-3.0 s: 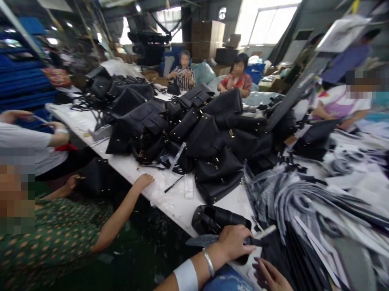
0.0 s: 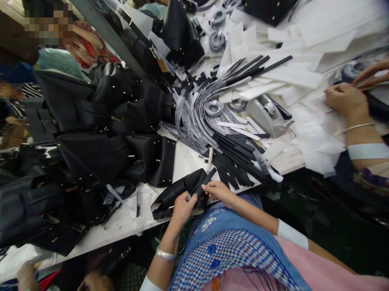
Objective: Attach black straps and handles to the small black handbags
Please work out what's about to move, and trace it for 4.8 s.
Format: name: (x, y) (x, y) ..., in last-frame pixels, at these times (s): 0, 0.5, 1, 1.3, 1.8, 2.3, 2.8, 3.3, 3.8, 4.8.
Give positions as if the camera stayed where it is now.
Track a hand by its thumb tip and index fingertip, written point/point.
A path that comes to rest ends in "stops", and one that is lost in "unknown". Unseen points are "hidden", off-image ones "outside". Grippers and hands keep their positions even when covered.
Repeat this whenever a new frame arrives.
black strap with clear plastic sleeve: (202, 184) (199, 186) (196, 187) (198, 186) (194, 191) (195, 190) (196, 189) (195, 189) (193, 194) (191, 194)
white T-handled screwdriver: (210, 156) (204, 156) (212, 142) (214, 172) (208, 181) (212, 181) (212, 180) (212, 182) (210, 186) (209, 177)
right hand: (202, 185)/(207, 193) (205, 161)/(205, 164) (200, 156)/(204, 153) (201, 183)/(206, 183) (197, 191)/(201, 190) (200, 192)/(204, 192) (199, 191)/(204, 191) (200, 191)/(203, 191) (198, 194)/(202, 196) (196, 191)/(200, 193)

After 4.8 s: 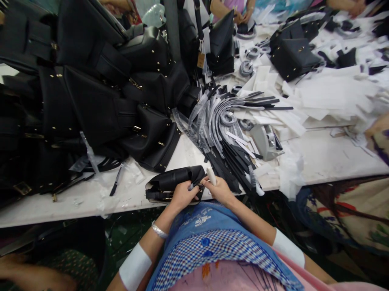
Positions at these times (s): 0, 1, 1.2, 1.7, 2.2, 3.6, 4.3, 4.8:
small black handbag: (173, 183) (172, 186) (172, 186) (172, 186) (172, 186) (172, 193) (164, 197) (165, 195)
black strap with clear plastic sleeve: (194, 185) (178, 203) (165, 212) (162, 207) (128, 234) (166, 187) (160, 195) (157, 196)
white T-handled screwdriver: (211, 175) (198, 151) stops
left hand: (200, 187)/(198, 192) (167, 232)/(170, 232) (156, 232)/(160, 235) (104, 235)/(118, 227) (89, 241)/(114, 226) (149, 193)/(148, 184) (133, 200)/(132, 188) (134, 197)/(142, 184)
right hand: (203, 183)/(204, 186) (207, 172)/(196, 168) (182, 200)/(164, 187) (192, 177)/(201, 179) (173, 222)/(193, 219) (164, 189)/(167, 191) (159, 197)/(163, 199) (159, 197)/(160, 196)

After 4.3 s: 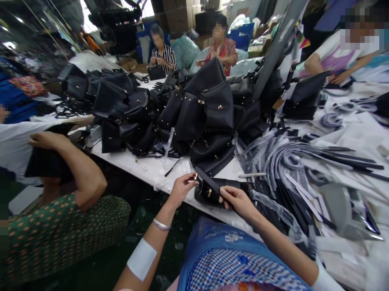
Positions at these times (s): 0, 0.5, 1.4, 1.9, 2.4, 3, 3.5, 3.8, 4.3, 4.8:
small black handbag: (218, 194) (218, 193) (228, 198) (231, 201) (232, 203) (237, 200) (237, 202) (232, 203) (230, 203) (227, 200)
black strap with clear plastic sleeve: (219, 190) (214, 190) (244, 168) (250, 171) (243, 181) (243, 185) (239, 188) (244, 185) (249, 179) (247, 179)
left hand: (199, 182)/(198, 175) (200, 181)/(203, 176) (229, 185)/(228, 180) (237, 193)/(237, 194) (232, 191)/(229, 193) (229, 190)/(232, 189) (231, 191)/(231, 186) (231, 191)/(233, 185) (230, 192)/(232, 185) (216, 187)/(214, 182)
right hand: (220, 190)/(218, 195) (218, 191)/(213, 193) (259, 153)/(247, 150) (274, 147)/(269, 147) (248, 176)/(243, 174) (237, 187)/(232, 184) (240, 185)/(233, 189) (237, 187)/(232, 194) (235, 184)/(233, 184) (283, 164)/(272, 169)

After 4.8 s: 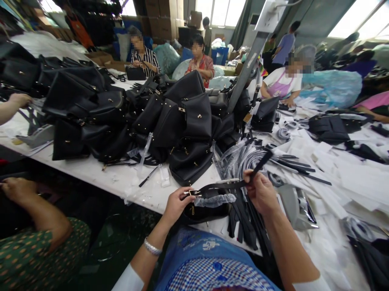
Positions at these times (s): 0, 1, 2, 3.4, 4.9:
black strap with clear plastic sleeve: (224, 186) (207, 197) (183, 200) (194, 197) hidden
left hand: (195, 196)/(193, 190) (201, 203)/(199, 196) (160, 203)/(157, 201) (187, 203)/(187, 197) unknown
right hand: (252, 172)/(244, 176) (211, 192)/(216, 197) (201, 202)/(199, 198) (198, 190)/(203, 199) unknown

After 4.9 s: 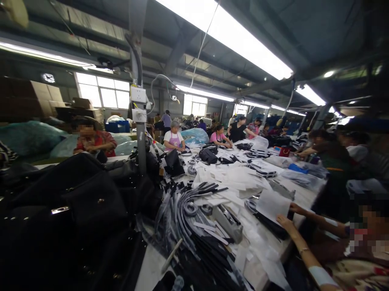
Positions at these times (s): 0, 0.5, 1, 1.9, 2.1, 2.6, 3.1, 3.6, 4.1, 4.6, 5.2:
small black handbag: (165, 283) (165, 283) (165, 283) (165, 283) outside outside outside outside outside outside outside
black strap with clear plastic sleeve: hidden (179, 284) outside outside outside (153, 265) (163, 275) (164, 276) (159, 275) (158, 281) (158, 287)

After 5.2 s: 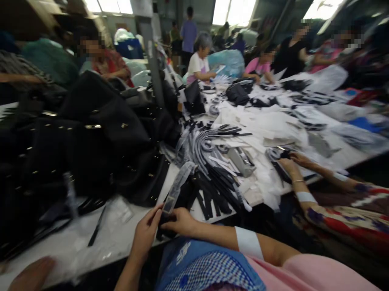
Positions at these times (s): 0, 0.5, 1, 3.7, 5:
small black handbag: (180, 202) (173, 209) (172, 208) (212, 179) (213, 182)
black strap with clear plastic sleeve: (176, 190) (173, 185) (176, 188) (197, 180) (188, 180)
left hand: (160, 213)/(162, 206) (154, 216)/(157, 208) (157, 235)/(157, 230) (219, 179)/(215, 181) (215, 177)/(208, 181)
right hand: (159, 230)/(158, 224) (162, 219)/(164, 221) (164, 221)/(163, 221) (219, 186)/(217, 184) (217, 180)/(218, 182)

